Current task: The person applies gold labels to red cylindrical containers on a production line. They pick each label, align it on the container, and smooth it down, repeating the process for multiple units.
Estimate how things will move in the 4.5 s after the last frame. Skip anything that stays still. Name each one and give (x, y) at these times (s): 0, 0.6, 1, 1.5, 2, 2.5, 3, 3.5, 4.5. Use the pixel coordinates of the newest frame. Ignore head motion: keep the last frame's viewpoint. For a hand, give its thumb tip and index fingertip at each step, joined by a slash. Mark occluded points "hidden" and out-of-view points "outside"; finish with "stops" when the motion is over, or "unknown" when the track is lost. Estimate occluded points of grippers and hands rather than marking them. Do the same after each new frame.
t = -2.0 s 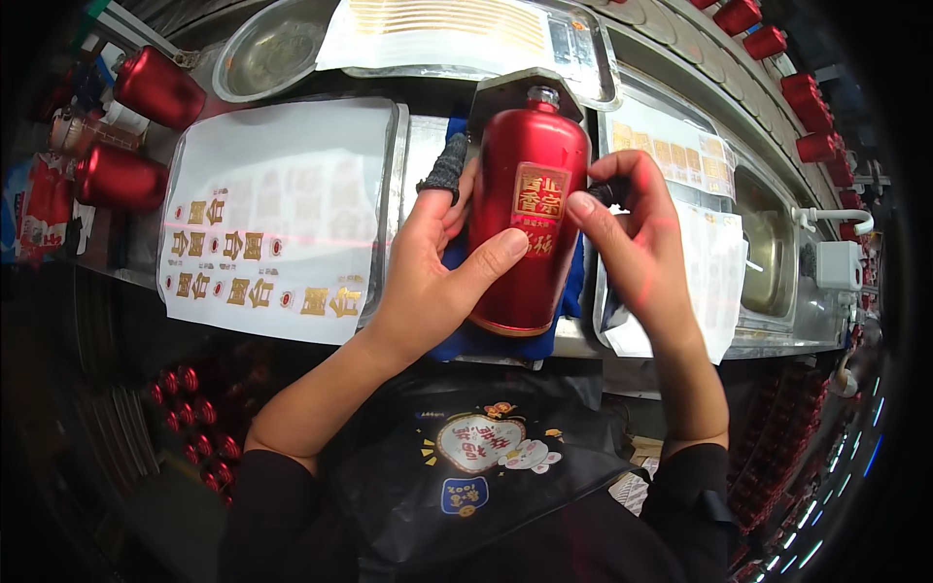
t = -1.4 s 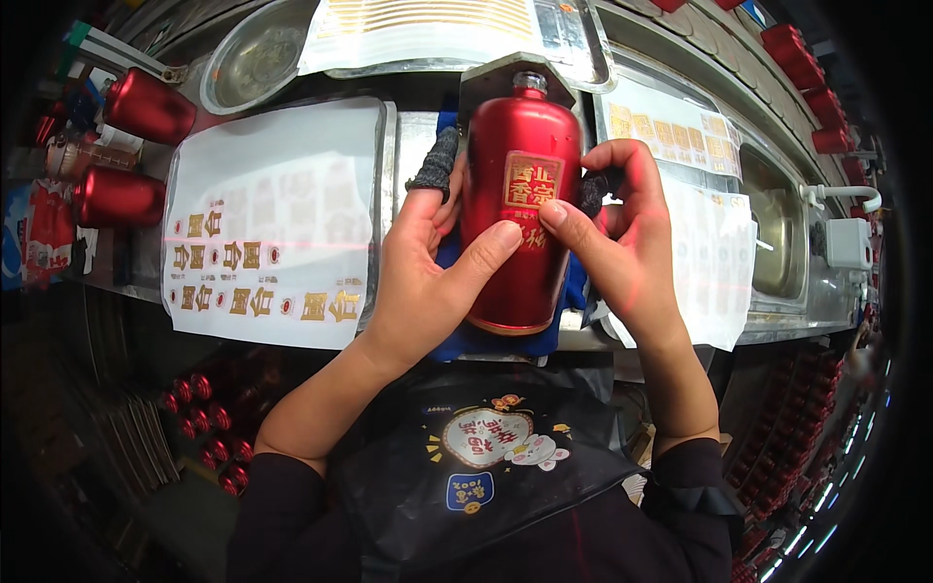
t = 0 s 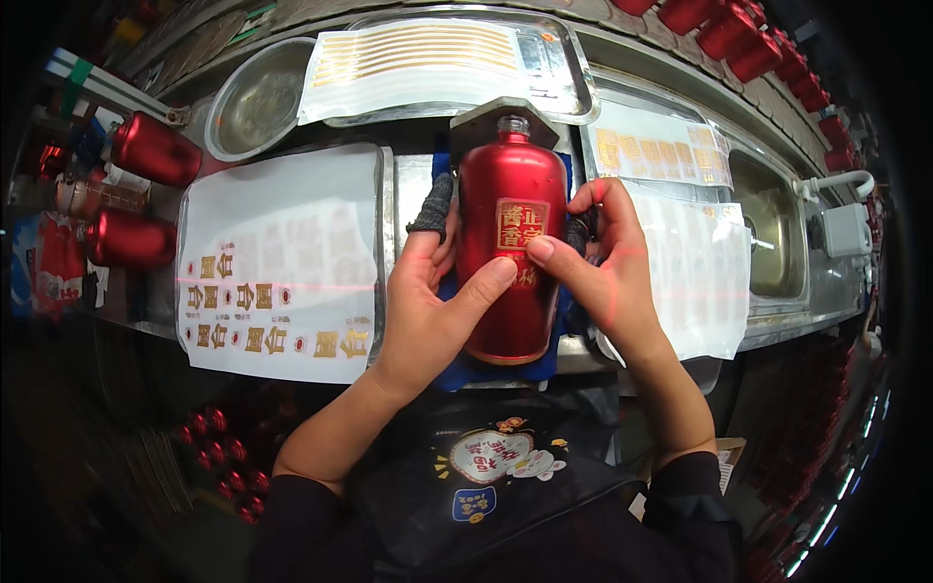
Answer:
blue squeegee card: hidden hidden (499, 316) (536, 260) (619, 239) (576, 273) (630, 334) (622, 341) (615, 336)
gold two-character label: (211, 267) (211, 267) (211, 267) (211, 267) (211, 267) (211, 267) (221, 265) (233, 255) (260, 193)
left hand: (510, 264)/(473, 194) (517, 290)/(480, 214) (464, 253)/(475, 194) (467, 256)/(458, 206) (527, 341)/(479, 238) (537, 350)/(509, 242) (213, 270)/(199, 266) (209, 258)/(179, 255) (234, 177)/(205, 159)
right hand: (539, 236)/(572, 209) (575, 145)/(571, 127) (511, 282)/(487, 273) (547, 279)/(553, 284) (629, 212)/(624, 203) (549, 287)/(575, 234) (613, 274)/(618, 237) (604, 288)/(608, 248) (597, 281)/(600, 243)

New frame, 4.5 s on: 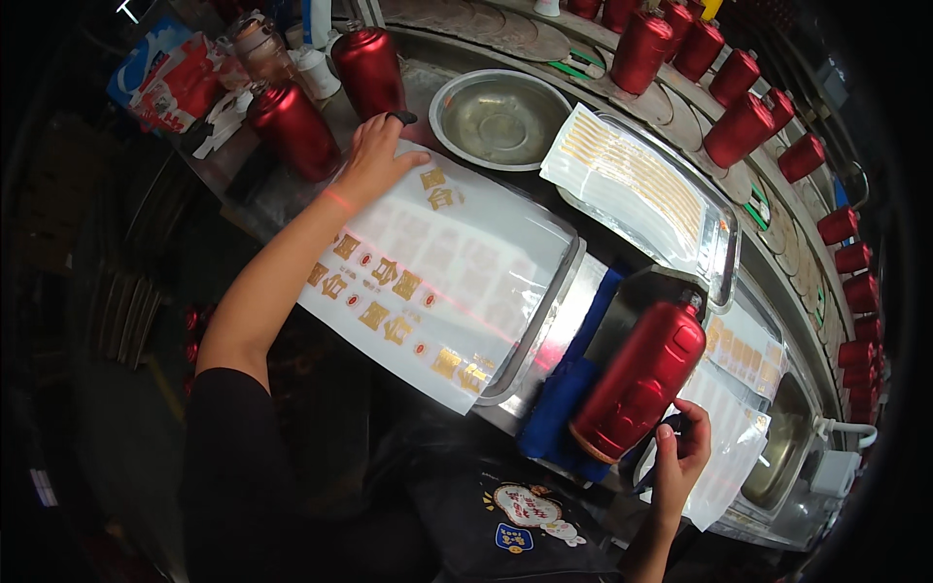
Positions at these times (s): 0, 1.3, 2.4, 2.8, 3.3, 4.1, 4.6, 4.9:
blue squeegee card: (650, 469) hidden hidden (661, 430) (664, 417) (666, 397) (666, 397) (664, 404)
gold two-character label: (436, 188) (665, 401) (662, 372) (659, 372) (664, 369) (660, 372) stops
left hand: (422, 157)/(405, 121) (661, 352)/(681, 327) (637, 383)/(638, 322) (640, 389)/(636, 322) (649, 391)/(643, 330) (642, 395)/(639, 317) (642, 390)/(644, 316) (649, 358)/(649, 311)
right hand: (662, 425)/(676, 399) (594, 452)/(664, 380) (657, 405)/(703, 356) (635, 410)/(661, 353) (650, 390)/(675, 332) (673, 328)/(685, 314) (678, 321)/(687, 313) (670, 334)/(686, 318)

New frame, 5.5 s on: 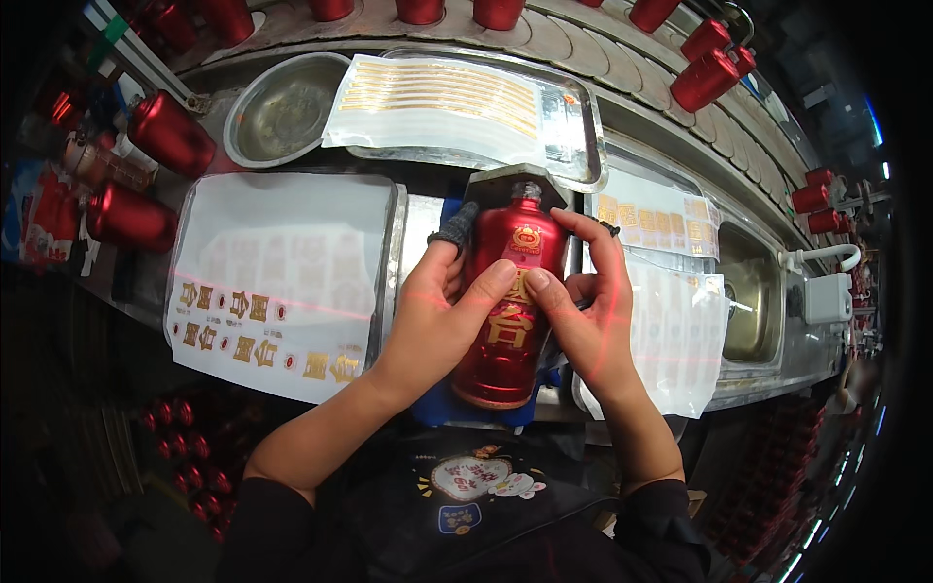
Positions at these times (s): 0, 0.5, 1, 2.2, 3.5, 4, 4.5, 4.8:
gold two-character label: (515, 294) (510, 293) (511, 289) (516, 286) (519, 280) (516, 282) (518, 285) (519, 276)
left hand: (507, 268)/(493, 224) (510, 224)/(508, 210) (508, 237)/(497, 223) (500, 323)/(477, 254) (510, 305)/(488, 247) (506, 266)/(484, 228) (517, 248)/(498, 225) (515, 240)/(498, 226)
right hand: (533, 275)/(553, 220) (530, 248)/(542, 222) (539, 249)/(554, 208) (540, 317)/(575, 243) (532, 308)/(571, 241) (543, 274)/(568, 239) (539, 256)/(566, 235) (541, 246)/(560, 229)

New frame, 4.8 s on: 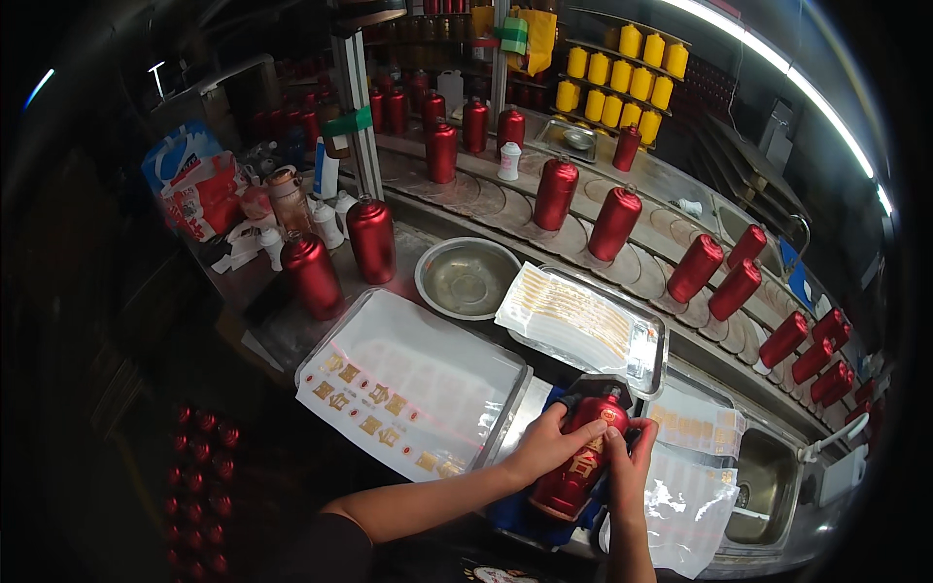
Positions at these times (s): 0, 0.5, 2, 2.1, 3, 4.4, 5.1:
blue squeegee card: hidden hidden (613, 472) (614, 470) hidden (572, 496) (635, 479)
left hand: (595, 422)/(583, 415) (579, 432)/(572, 426) (596, 406)/(589, 396) (600, 406)/(593, 399) (606, 419)/(592, 405) (568, 458)/(567, 423) (557, 480)/(589, 456)
right hand: (611, 429)/(625, 422) (616, 449)/(623, 434) (613, 413)/(624, 404) (611, 413)/(621, 406) (611, 425)/(624, 405) (579, 513)/(587, 490) (631, 469)/(642, 468)

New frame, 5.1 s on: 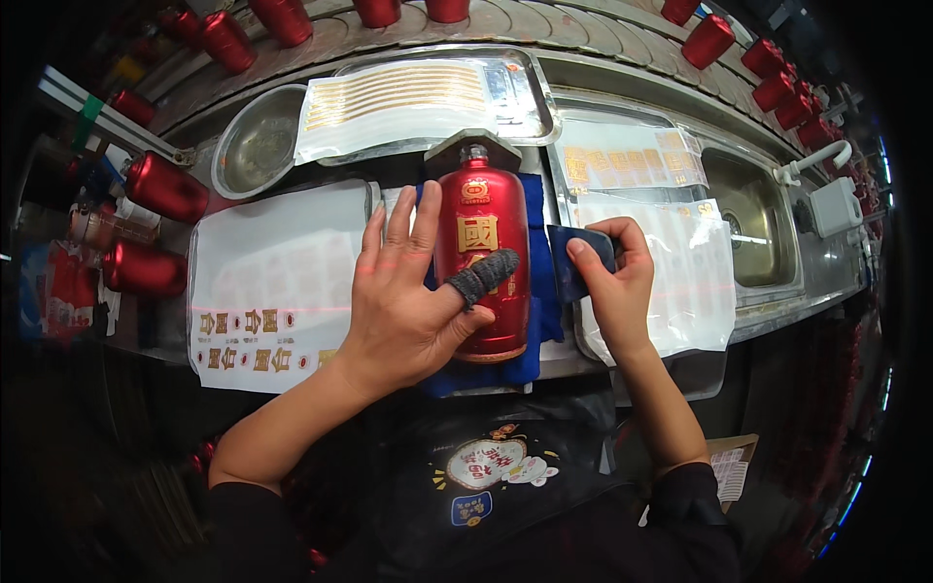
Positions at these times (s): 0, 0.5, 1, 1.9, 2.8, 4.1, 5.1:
blue squeegee card: (579, 259) (536, 295) (542, 296) (542, 296) (531, 292) hidden (679, 298)
white cover sheet: (674, 274) (674, 274) (674, 274) (674, 274) (674, 274) (656, 274) (651, 264)
left hand: (469, 307)/(489, 259) (456, 307)/(450, 275) (481, 266)/(452, 251) (481, 243)/(454, 239) (462, 297)/(463, 273) (400, 342)/(391, 285) (551, 253)/(559, 221)
right hand: (565, 249)/(581, 240) (528, 284)/(548, 263) (533, 284)/(554, 265) (537, 282)/(555, 263) (529, 281)/(543, 260) (594, 342)/(612, 327) (667, 234)/(666, 235)

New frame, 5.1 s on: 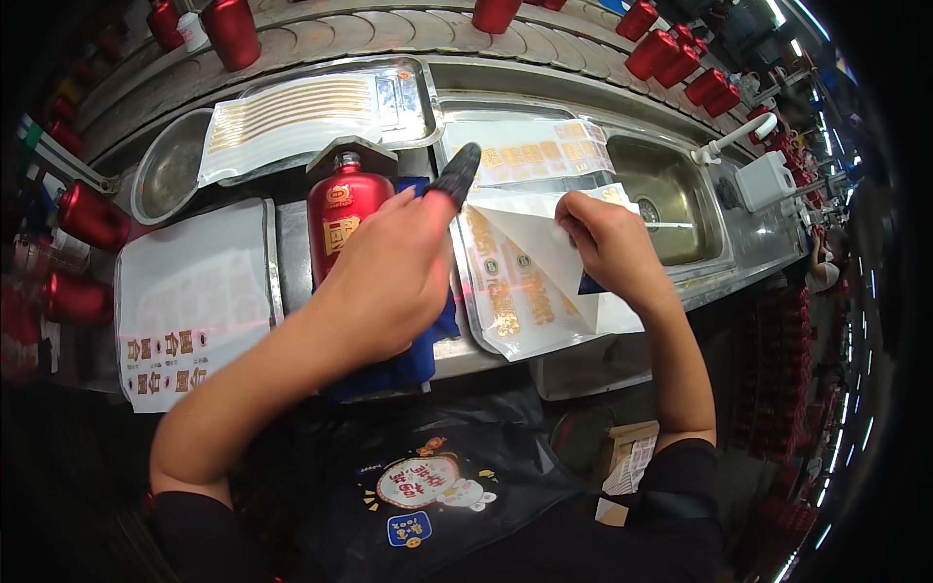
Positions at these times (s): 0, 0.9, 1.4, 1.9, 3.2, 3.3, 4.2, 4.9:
blue squeegee card: (589, 281) (752, 285) (760, 376) (678, 325) (692, 245) (699, 256) (485, 361) (486, 354)
white cover sheet: (551, 251) (670, 221) (715, 348) hidden hidden hidden hidden hidden
gold band label with green emblem: hidden hidden hidden hidden (640, 203) (596, 204) (389, 319) (391, 322)
left hand: (438, 248)/(447, 217) (450, 173)/(448, 156) (321, 159)/(337, 116) (179, 299)/(183, 295) (427, 226)/(438, 177) (495, 216)/(513, 139) (326, 310)/(319, 297) (327, 308)/(316, 281)
right hand: (568, 220)/(568, 221) (766, 209)/(760, 202) (781, 325)/(783, 320) (686, 287)/(691, 283) (658, 185)/(667, 191) (631, 179)/(644, 181) (448, 299)/(452, 301) (451, 293)/(452, 284)

